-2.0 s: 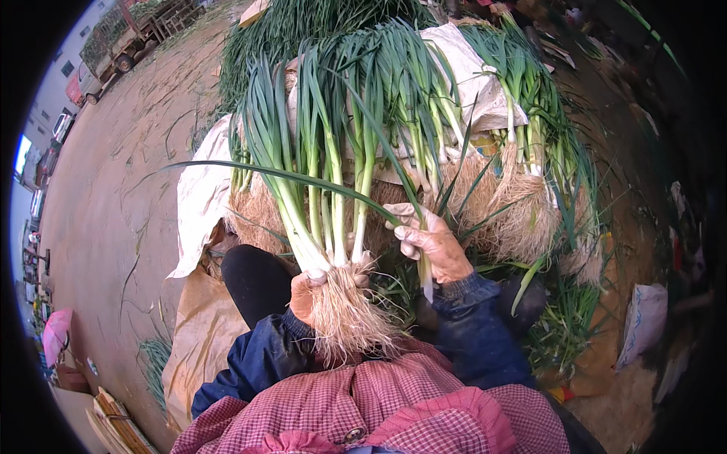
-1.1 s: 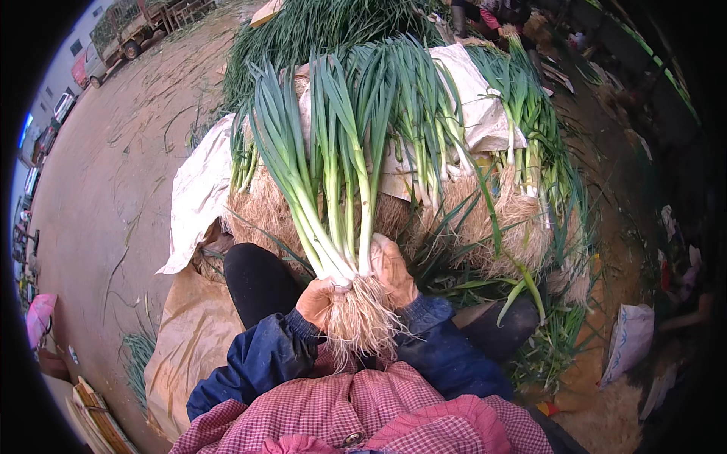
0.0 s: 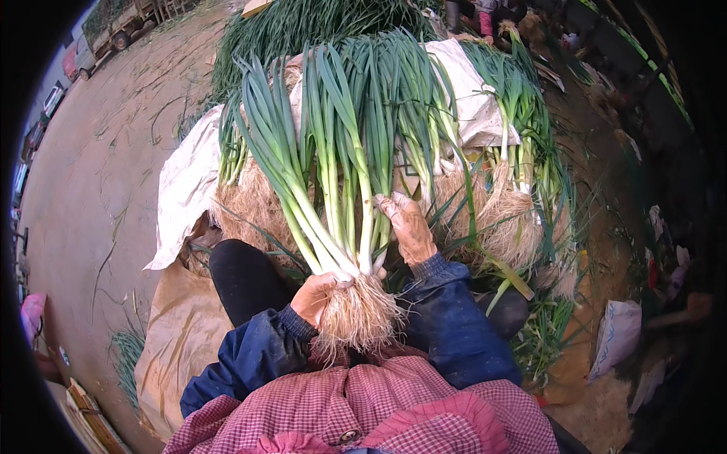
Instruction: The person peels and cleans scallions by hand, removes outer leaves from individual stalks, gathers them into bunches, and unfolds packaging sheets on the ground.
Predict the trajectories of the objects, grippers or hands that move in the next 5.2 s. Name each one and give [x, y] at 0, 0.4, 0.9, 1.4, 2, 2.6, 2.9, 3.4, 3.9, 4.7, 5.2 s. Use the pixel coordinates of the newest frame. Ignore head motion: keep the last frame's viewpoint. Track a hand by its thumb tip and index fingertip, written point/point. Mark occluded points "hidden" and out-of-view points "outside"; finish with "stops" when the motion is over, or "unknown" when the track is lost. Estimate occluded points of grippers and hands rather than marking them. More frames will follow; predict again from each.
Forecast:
bunch of scallions with roots: [332, 210] [338, 197] [336, 194] [341, 201] [317, 197] [329, 207] [329, 201] [331, 207] [331, 203] [350, 205] [318, 201]
scallion stalk with roots: hidden hidden hidden [438, 155] [453, 170] [386, 195] hidden hidden hidden hidden hidden
scallion stalk with roots: hidden hidden hidden hidden hidden hidden hidden hidden hidden [438, 146] [405, 187]
peeled outer leaf with pale sheath: hidden hidden hidden [504, 226] [478, 167] [438, 219] [587, 237] hidden hidden hidden hidden
handful of peeled scallion leaves: hidden hidden hidden hidden hidden hidden hidden [423, 235] [416, 213] [504, 266] [448, 212]
left hand: [348, 280]/[375, 266] [355, 281]/[374, 273] [356, 280]/[376, 275] [349, 270]/[378, 249] [325, 283]/[364, 247] [340, 280]/[372, 259] [335, 276]/[364, 247] [330, 281]/[358, 269] [342, 286]/[362, 272] [360, 281]/[383, 261] [311, 289]/[345, 264]
right hand: [380, 200]/[373, 202] [386, 203]/[397, 199] [386, 235]/[384, 239] [497, 252]/[480, 246] [462, 166]/[448, 161] [405, 230]/[401, 237] [555, 260]/[545, 207] [382, 233]/[380, 230] [386, 201]/[377, 197] [497, 267]/[471, 260] [404, 212]/[400, 218]

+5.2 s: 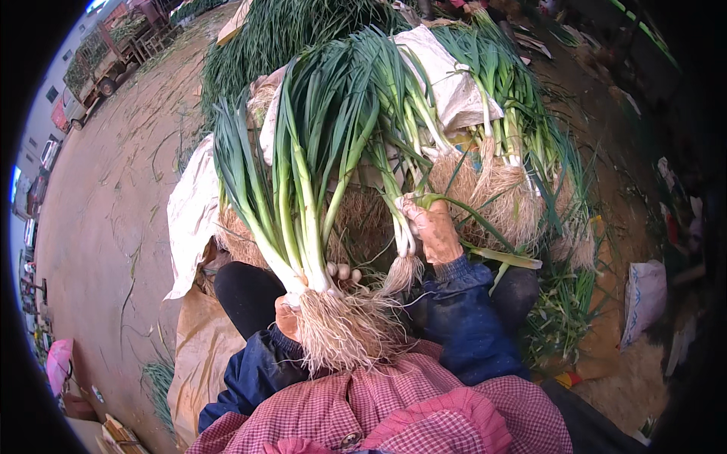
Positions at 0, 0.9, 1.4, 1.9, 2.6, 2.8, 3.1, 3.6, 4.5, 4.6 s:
bunch of scallions with roots: [301, 210] [328, 211] [329, 214] [335, 213] [317, 217] [312, 211] [326, 211] stops
scallion stalk with roots: [389, 182] [373, 195] [376, 208] hidden hidden hidden hidden hidden hidden hidden
handful of peeled scallion leaves: [437, 200] [409, 202] [438, 237] [413, 235] [410, 206] [402, 233] [430, 209] [421, 223] [415, 186] [408, 206]
left hand: [306, 295]/[338, 266] [346, 293]/[365, 278] [341, 287]/[369, 266] [347, 288]/[369, 273] [309, 288]/[327, 272] [306, 298]/[317, 283] [325, 295]/[341, 284] [323, 290]/[340, 276] [298, 288]/[330, 269] [298, 292]/[329, 272]
right hand: [393, 207]/[390, 213] [371, 219]/[383, 216] [407, 237]/[400, 231] [375, 237]/[384, 228] [361, 219]/[360, 221] [361, 241]/[362, 240] [395, 208]/[399, 210] [397, 226]/[385, 224] [386, 170]/[368, 172] [381, 203]/[364, 204]

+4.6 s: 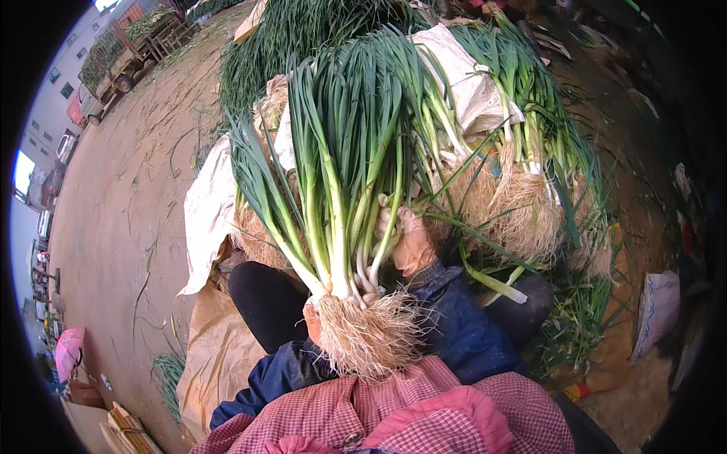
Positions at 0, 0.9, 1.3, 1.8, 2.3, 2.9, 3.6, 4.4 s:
bunch of scallions with roots: [338, 216] [336, 211] [343, 211] [347, 207] [347, 188] [344, 186] [338, 197] [312, 217]
handful of peeled scallion leaves: [423, 211] [418, 219] [425, 234] [559, 269] hidden hidden hidden hidden
left hand: [308, 296]/[341, 276] [314, 287]/[345, 269] [312, 278]/[346, 261] [337, 279]/[375, 240] [329, 274]/[367, 258] [334, 277]/[372, 254] [331, 281]/[373, 249] [318, 302]/[335, 287]
right hand: [395, 208]/[378, 208] [383, 220]/[380, 224] [402, 231]/[386, 234] [567, 305]/[560, 299] [420, 217]/[410, 218] [420, 262]/[415, 269] [448, 254]/[442, 239] [333, 293]/[332, 267]

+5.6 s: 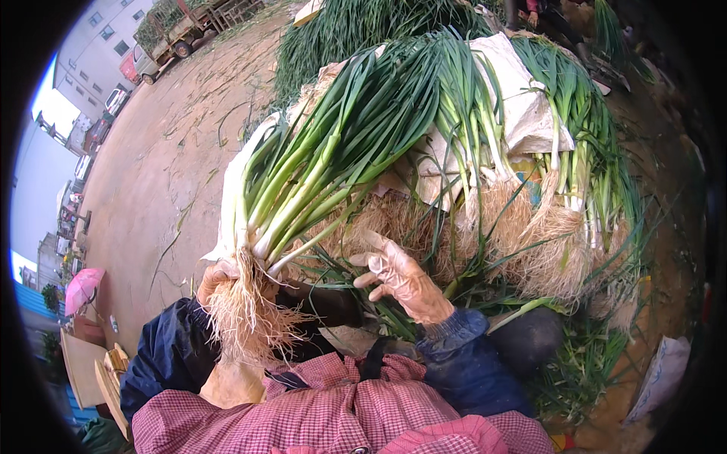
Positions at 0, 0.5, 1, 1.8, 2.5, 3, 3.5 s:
bunch of scallions with roots: [304, 187] [220, 197] [135, 238] [96, 286] [94, 288] [104, 278] [103, 302]
left hand: [234, 272]/[263, 244] [125, 340]/[120, 293] unknown
right hand: [383, 258]/[369, 241] [325, 181]/[317, 161] [417, 169]/[412, 159] [113, 232]/[104, 212] [133, 187]/[128, 166] [381, 167]/[387, 156] [427, 181]/[437, 169]

